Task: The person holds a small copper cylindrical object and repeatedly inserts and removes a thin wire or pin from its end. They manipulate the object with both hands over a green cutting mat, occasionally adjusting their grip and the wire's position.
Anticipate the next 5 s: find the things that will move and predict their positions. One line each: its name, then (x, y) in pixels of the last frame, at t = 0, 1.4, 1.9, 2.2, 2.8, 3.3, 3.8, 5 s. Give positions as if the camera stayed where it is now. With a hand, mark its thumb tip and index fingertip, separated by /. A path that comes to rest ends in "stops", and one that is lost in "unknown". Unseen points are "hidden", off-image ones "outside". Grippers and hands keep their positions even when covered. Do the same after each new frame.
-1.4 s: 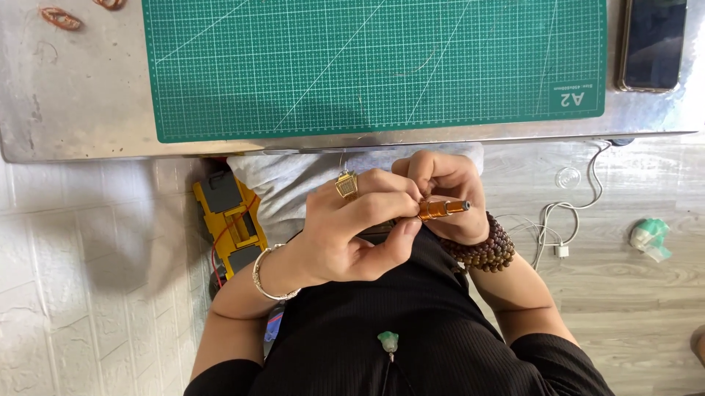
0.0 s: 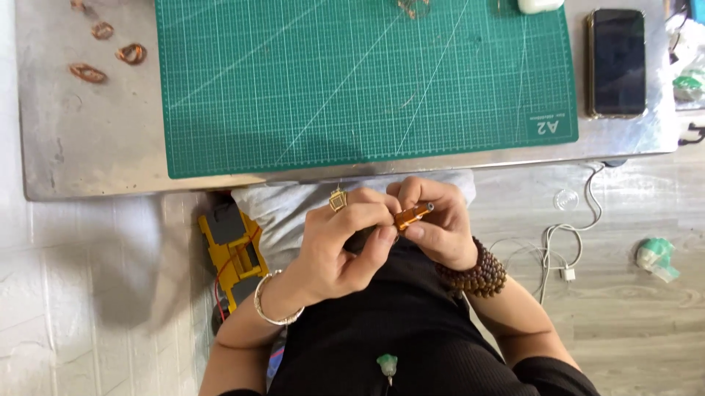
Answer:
small motor rotor with copper-coloured shaft: (397, 222) (373, 222) (333, 203) (367, 203) (321, 204) (320, 157) (249, 167) (285, 128)
thin copper wire: (401, 209) (395, 202) (398, 189) (400, 182) (403, 168) (386, 145) (369, 122) hidden
left hand: (391, 225)/(396, 225) (391, 224)/(381, 202) (347, 198)/(356, 194) (387, 205)/(386, 187) (346, 200)/(350, 186) (340, 154)/(345, 136) (246, 168)/(257, 151) (312, 123)/(302, 115)
right hand: (401, 231)/(409, 223) (392, 194)/(402, 193) (412, 192)/(417, 211) (391, 121)/(416, 129) (424, 154)/(426, 166) (493, 220)/(507, 236) (490, 82)/(497, 106) (525, 131)/(472, 84)

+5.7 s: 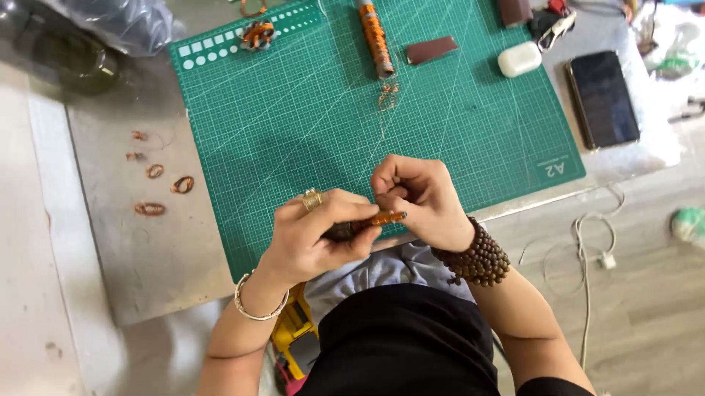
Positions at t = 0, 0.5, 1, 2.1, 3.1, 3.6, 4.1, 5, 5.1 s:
small motor rotor with copper-coloured shaft: (361, 224) (384, 223) (389, 301) (211, 381) (422, 307) (444, 316) (445, 315) (399, 258) (407, 259)
thin copper wire: (381, 189) (403, 187) (418, 193) (367, 193) (420, 277) (426, 286) (428, 282) (411, 267) (413, 271)
left hand: (377, 223)/(378, 211) (396, 225)/(394, 212) (407, 308)/(388, 275) (214, 391)/(205, 373) (433, 306)/(420, 296) (445, 313)/(438, 301) (441, 315)/(427, 306) (406, 270)/(390, 250) (399, 263)/(392, 259)
right hand: (379, 199)/(376, 198) (413, 153)/(413, 156) (463, 120)/(470, 127) (537, 119)/(538, 132) (433, 281)/(418, 273) (433, 284)/(427, 276) stops

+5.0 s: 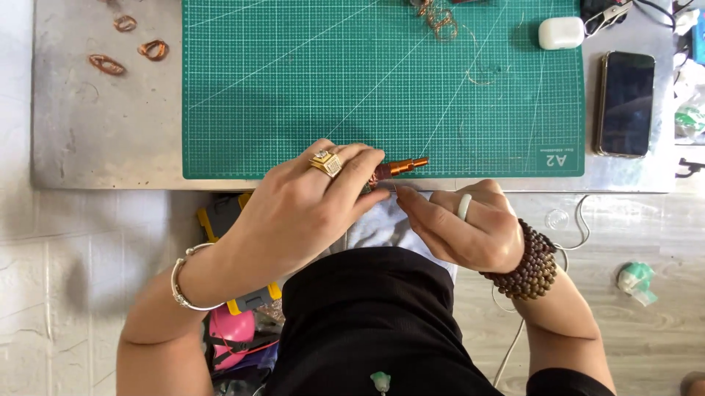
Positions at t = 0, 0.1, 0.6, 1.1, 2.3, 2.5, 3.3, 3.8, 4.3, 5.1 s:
small motor rotor with copper-coloured shaft: (381, 172) (390, 173) (396, 209) (394, 212) (369, 188) (367, 186) (408, 195) (416, 225) (428, 239) (398, 199)
thin copper wire: (391, 187) (393, 190) (404, 202) (401, 230) (406, 183) (398, 192) (410, 208) (421, 217) (426, 219) (424, 199)
left hand: (385, 189)/(374, 156) (380, 177)/(374, 167) (395, 196)/(383, 199) (402, 217)/(386, 196) (386, 188)/(390, 169) (383, 190)/(389, 173) (405, 207)/(404, 182) (420, 223)/(404, 210) (426, 238)/(412, 224) (418, 227)/(420, 180)
right hand: (406, 205)/(406, 189) (410, 205)/(405, 193) (413, 215)/(414, 193) (413, 241)/(416, 226) (423, 184)/(420, 169) (408, 192)/(413, 197) (432, 211)/(429, 206) (430, 221)/(438, 202) (429, 225)/(430, 222) (435, 199)/(438, 199)

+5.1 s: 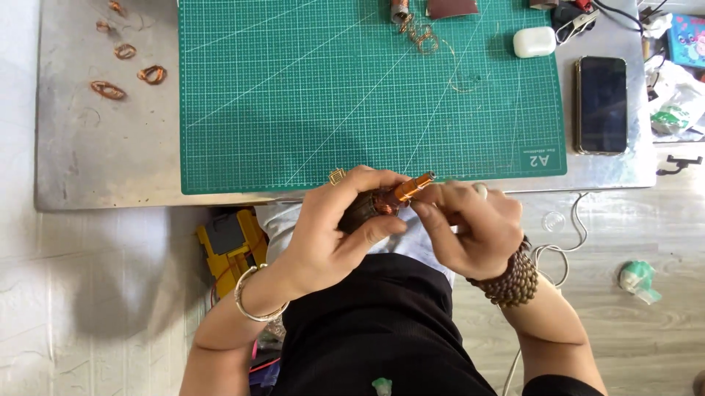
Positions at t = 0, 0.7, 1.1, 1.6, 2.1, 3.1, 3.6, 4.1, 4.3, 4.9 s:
small motor rotor with copper-coloured shaft: (383, 201) (391, 190) (399, 216) (401, 221) (404, 229) (427, 242) (427, 236) (385, 203) (384, 192) (379, 216)
thin copper wire: (410, 201) (399, 199) (405, 202) (405, 206) (410, 217) (418, 219) (419, 217) (409, 203) (408, 194) (410, 225)
left hand: (403, 226)/(403, 182) (385, 208)/(393, 174) (402, 214)/(395, 198) (410, 224)/(394, 207) (405, 225)/(389, 214) (425, 250)/(419, 224) (420, 238)/(419, 222) (407, 224)/(400, 175) (403, 214)/(398, 169) (400, 226)/(409, 206)
right hand: (419, 201)/(423, 200) (415, 206)/(412, 196) (428, 194)/(428, 204) (418, 207)/(416, 200) (418, 221)/(421, 200) (423, 226)/(417, 225) (426, 215)/(422, 217) (417, 200)/(421, 190) (416, 196)/(425, 196) (414, 224)/(425, 215)

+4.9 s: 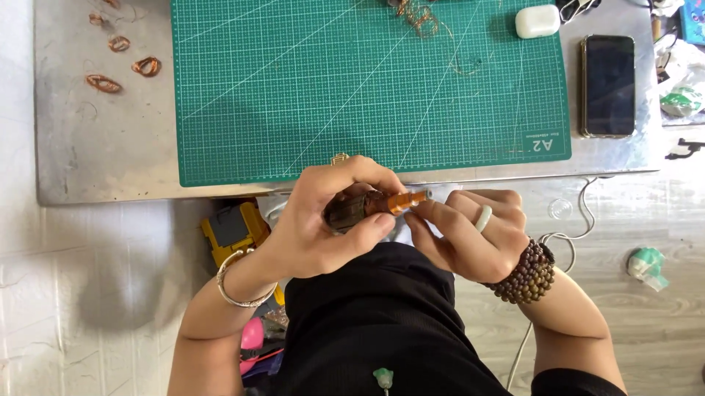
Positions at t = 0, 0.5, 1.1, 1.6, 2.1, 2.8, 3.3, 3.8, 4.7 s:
small motor rotor with copper-coloured shaft: (372, 206) (373, 215) (368, 220) (384, 224) (382, 219) (384, 232) (421, 266) (420, 262) (379, 175)
thin copper wire: (405, 215) (403, 222) (406, 231) (423, 258) (416, 259) (417, 219) (422, 229) (420, 223) (409, 192)
left hand: (393, 216)/(402, 195) (387, 225)/(399, 204) (391, 229)/(399, 212) (390, 231)/(401, 223) (390, 228)/(398, 218) (402, 244)/(400, 220) (418, 266)/(399, 252) (417, 261)/(403, 246) (395, 202)/(394, 152)
right hand: (410, 213)/(421, 205) (409, 224)/(418, 220) (414, 230)/(422, 235) (392, 235)/(433, 247) (391, 225)/(431, 237) (422, 212)/(439, 237) (429, 228)/(438, 231) (424, 224)/(438, 226) (409, 207)/(428, 204)

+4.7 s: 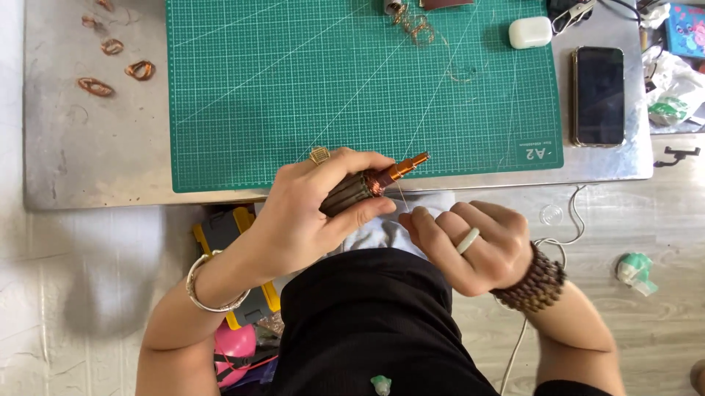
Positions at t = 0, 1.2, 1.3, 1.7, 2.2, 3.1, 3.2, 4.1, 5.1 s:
small motor rotor with copper-coloured shaft: (373, 184) (405, 227) (407, 232) (412, 241) (409, 239) (403, 239) (386, 222) (377, 206) (398, 233)
thin copper wire: (403, 200) (405, 200) (405, 204) (410, 217) (404, 222) (406, 220) (404, 218) (387, 202) (388, 211)
left hand: (390, 210)/(389, 161) (407, 235)/(395, 207) (408, 234)/(392, 211) (413, 246)/(393, 222) (410, 244)/(387, 224) (404, 242)/(394, 225) (394, 228)/(384, 206) (386, 218)/(382, 190) (397, 236)/(387, 214)
right hand: (404, 215)/(423, 212) (413, 210)/(417, 188) (413, 212)/(416, 195) (417, 219)/(418, 205) (414, 225)/(417, 202) (409, 215)/(409, 217) (411, 213)/(412, 213) (410, 197)/(398, 202) (394, 216)/(387, 213)

